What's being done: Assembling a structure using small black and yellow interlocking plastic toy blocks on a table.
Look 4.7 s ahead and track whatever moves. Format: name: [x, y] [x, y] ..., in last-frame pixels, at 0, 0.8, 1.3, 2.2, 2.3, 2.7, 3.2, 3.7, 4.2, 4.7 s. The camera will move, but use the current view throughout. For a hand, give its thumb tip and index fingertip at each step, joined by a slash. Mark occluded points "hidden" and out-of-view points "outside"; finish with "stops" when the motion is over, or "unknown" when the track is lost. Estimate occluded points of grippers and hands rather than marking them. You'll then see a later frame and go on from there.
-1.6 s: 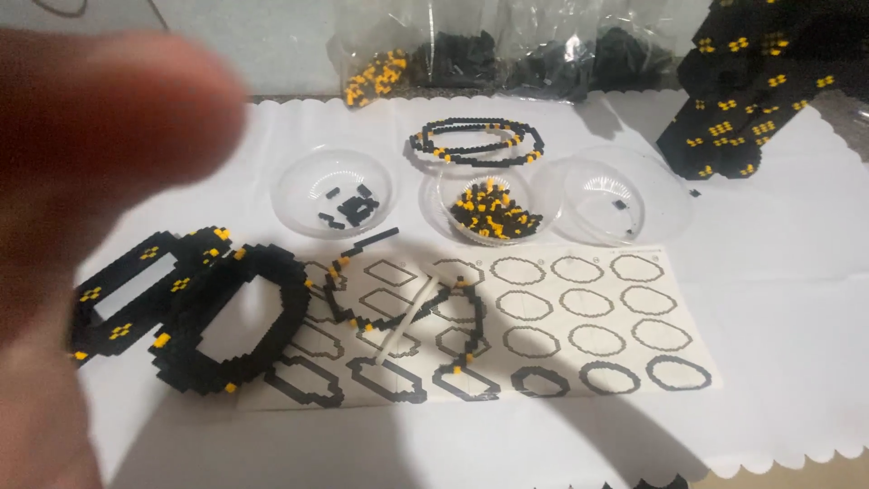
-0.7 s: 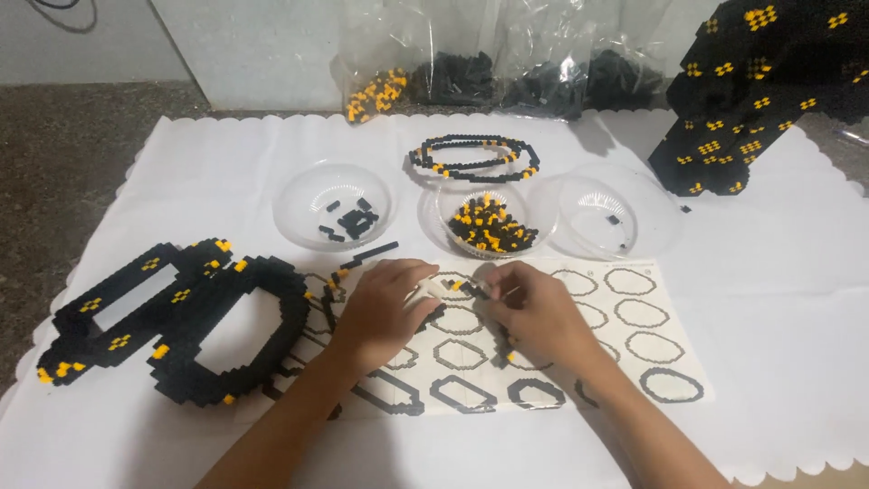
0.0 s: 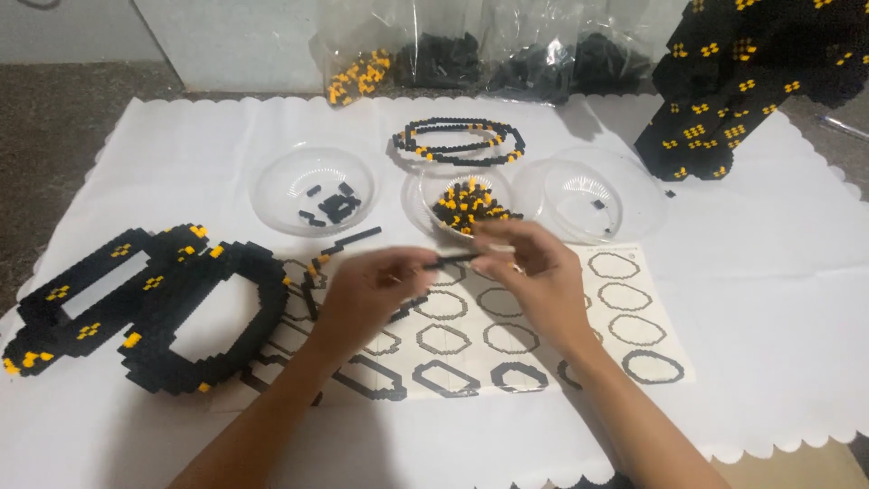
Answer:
short black and yellow block strip: [459, 258] [393, 192] [437, 228] [429, 230] [428, 231] [435, 230] [486, 173] [494, 164] [479, 171] [479, 180]
small white plastic hammer: [378, 297] [378, 297] [378, 297] [378, 297] [378, 297] [378, 297] [385, 287] [392, 276] [391, 268] [366, 274]
left hand: [428, 277]/[433, 261] [347, 219]/[350, 217] [386, 245]/[387, 243] [376, 243]/[375, 230] [374, 243]/[373, 229] [390, 246]/[387, 230] [414, 315]/[418, 276] [388, 289]/[399, 269] [390, 295]/[406, 271] [430, 319]/[439, 303]
right hand: [465, 262]/[482, 224] [565, 208]/[568, 199] [481, 244]/[478, 232] [487, 248]/[475, 243] [484, 251]/[474, 244] [485, 256]/[484, 237] [537, 221]/[538, 205] [547, 213]/[547, 199] [538, 218]/[537, 205] [527, 224]/[530, 207]

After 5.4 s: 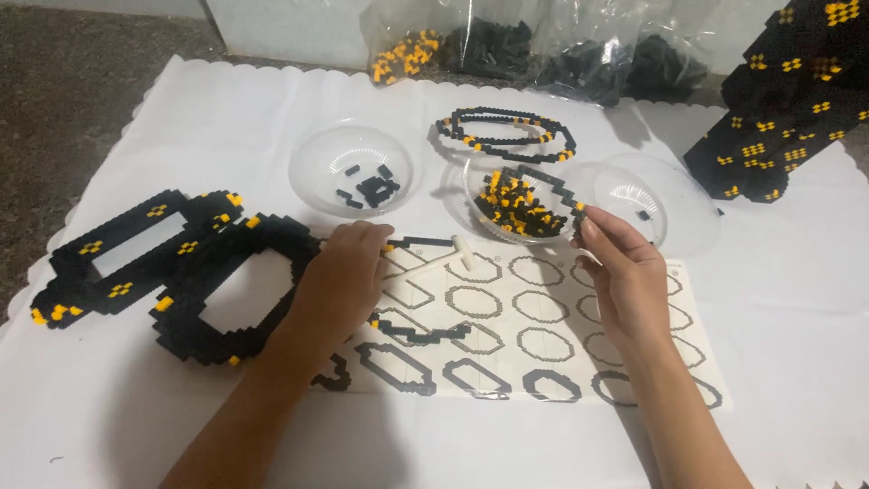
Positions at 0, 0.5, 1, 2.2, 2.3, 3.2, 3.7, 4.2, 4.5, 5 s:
short black and yellow block strip: [549, 178] [549, 184] [544, 196] [535, 195] [535, 194] [550, 189] [570, 168] [576, 205] [552, 209] [540, 215]
long curved black and yellow block strip: [376, 321] [365, 293] [358, 262] [389, 285] [389, 284] [421, 333] [416, 290] [385, 267] [383, 264] [380, 262]
left hand: [385, 262]/[388, 232] [392, 241]/[392, 208] [377, 209]/[365, 181] [417, 239]/[407, 213] [415, 235]/[406, 212] [444, 290]/[444, 273] [425, 243]/[423, 225] [390, 212]/[375, 189] [386, 209]/[371, 187] [383, 210]/[368, 187]
right hand: [584, 228]/[583, 214] [582, 228]/[574, 212] [586, 229]/[573, 214] [580, 228]/[569, 216] [581, 228]/[570, 216] [593, 224]/[585, 215] [590, 225]/[576, 209] [545, 259]/[535, 253] [526, 275]/[522, 273] [522, 280]/[519, 277]

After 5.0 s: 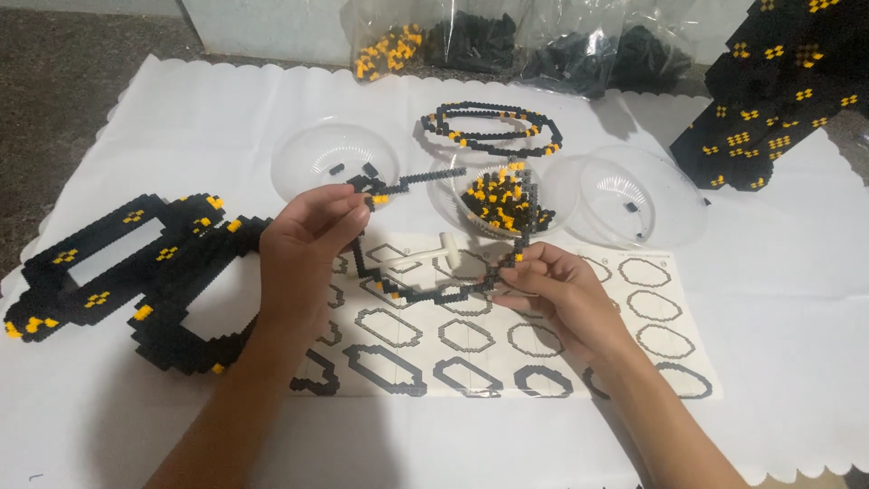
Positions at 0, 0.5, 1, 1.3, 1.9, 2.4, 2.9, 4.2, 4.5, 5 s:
short black and yellow block strip: [527, 211] [524, 211] [454, 266] [440, 277] [441, 298] stops
long curved black and yellow block strip: [360, 264] [357, 264] [355, 265] [361, 268] [360, 270] [378, 252] [388, 215] [386, 212] [383, 204] [377, 215]
left hand: [366, 209]/[350, 186] [365, 207]/[349, 187] [364, 206]/[346, 183] [367, 208]/[353, 189] [370, 208]/[356, 191] [391, 217]/[371, 180] [437, 279]/[430, 231] [438, 267]/[435, 246] [434, 263]/[432, 240] [431, 264]/[431, 244]
right hand: [510, 276]/[507, 274] [507, 279]/[506, 272] [488, 319]/[478, 311] [478, 324]/[473, 317] [498, 307]/[490, 281] [514, 282]/[509, 261] [517, 270]/[515, 248] [545, 269]/[537, 246] [663, 215]/[658, 219] [683, 199]/[665, 219]

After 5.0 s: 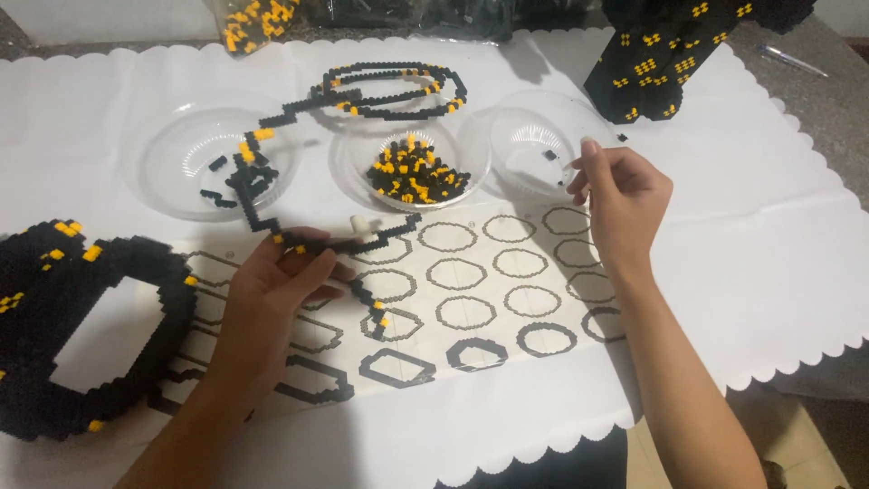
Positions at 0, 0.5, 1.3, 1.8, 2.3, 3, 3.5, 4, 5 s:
long curved black and yellow block strip: [251, 215] [263, 218] [272, 221] [280, 220] [281, 219] [286, 219] [247, 199] [196, 179] [142, 187]
left hand: [329, 259]/[328, 236] [341, 266]/[338, 241] [344, 268]/[341, 261] [346, 269]/[340, 257] [348, 270]/[342, 258] [355, 271]/[346, 257] [319, 252]/[312, 229] [272, 227]/[266, 210] [241, 226]/[244, 221]
right hand: [586, 141]/[572, 165] [578, 147]/[566, 167] [574, 147]/[561, 178] [572, 147]/[560, 178] [575, 148]/[563, 179] [575, 147]/[562, 167] [578, 143]/[567, 166] [441, 165]/[429, 151] [383, 212]/[366, 206]

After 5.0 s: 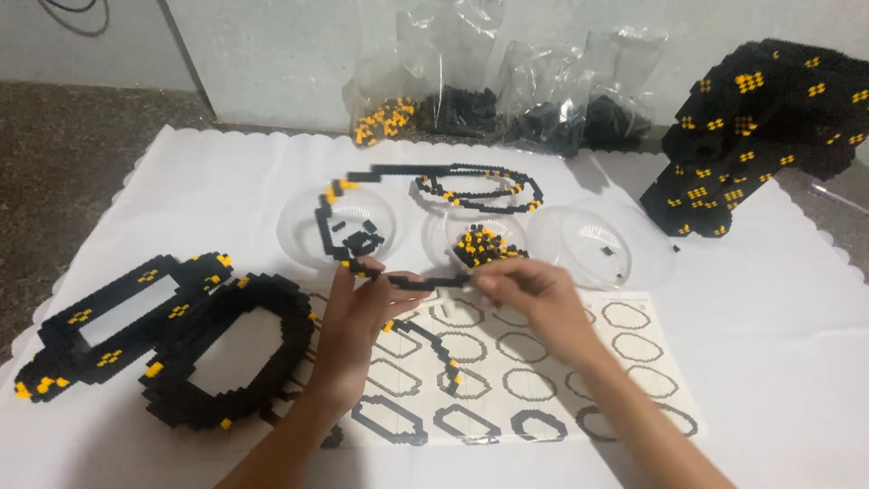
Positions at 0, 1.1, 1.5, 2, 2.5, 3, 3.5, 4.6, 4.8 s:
long curved black and yellow block strip: [329, 244] [361, 259] [354, 263] [334, 274] [326, 278] [339, 285] [349, 289] [357, 285] [340, 285]
tiny yellow and black block: hidden hidden hidden hidden [466, 313] [473, 323] hidden [475, 329] [475, 325]
left hand: [385, 282]/[386, 278] [440, 325]/[433, 293] [419, 324]/[412, 280] [442, 345]/[446, 318] [449, 330]/[452, 316] [458, 342]/[454, 335] [475, 352]/[460, 315] [464, 352]/[459, 329] [458, 356]/[462, 338]
right hand: [485, 286]/[472, 280] [473, 311]/[464, 307] [485, 311]/[475, 300] [458, 332]/[445, 315] [466, 322]/[459, 307] [473, 332]/[469, 318] [476, 335]/[473, 320] [472, 342]/[470, 323] [476, 337]/[474, 320]

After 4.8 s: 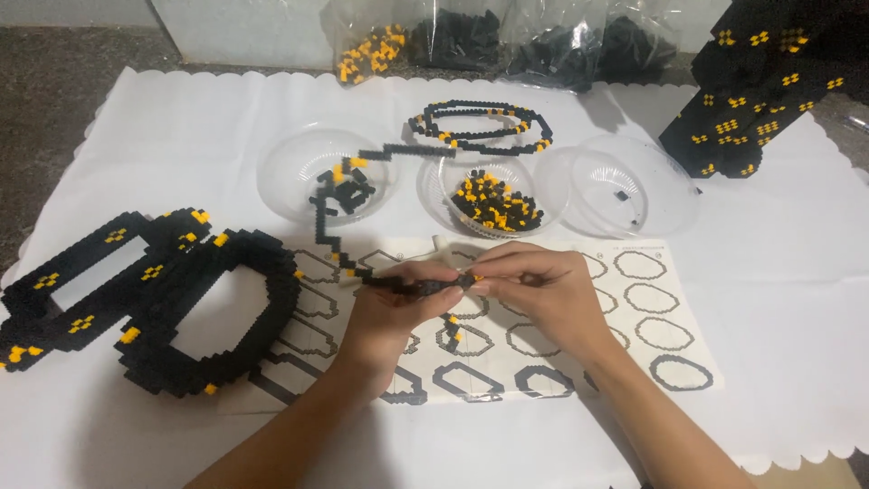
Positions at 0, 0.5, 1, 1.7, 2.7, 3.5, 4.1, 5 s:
long curved black and yellow block strip: [322, 236] [306, 236] [312, 231] [314, 231] [320, 224] [310, 230] [384, 280] [405, 326]
small white plastic hammer: [411, 258] [411, 258] [411, 258] [411, 258] [411, 258] [411, 258] [417, 261] [369, 288]
left hand: [457, 311]/[461, 293] [445, 295]/[449, 277] [449, 298]/[450, 285] [451, 298]/[454, 289] [455, 300]/[451, 283] [455, 296]/[451, 284] [392, 284]/[433, 259] [351, 298]/[345, 291]
right hand: [477, 291]/[474, 272] [471, 291]/[468, 272] [472, 296]/[476, 267] [471, 295]/[482, 270] [470, 298]/[480, 276] [471, 292]/[473, 272] [533, 321]/[530, 292] [538, 348]/[529, 342]

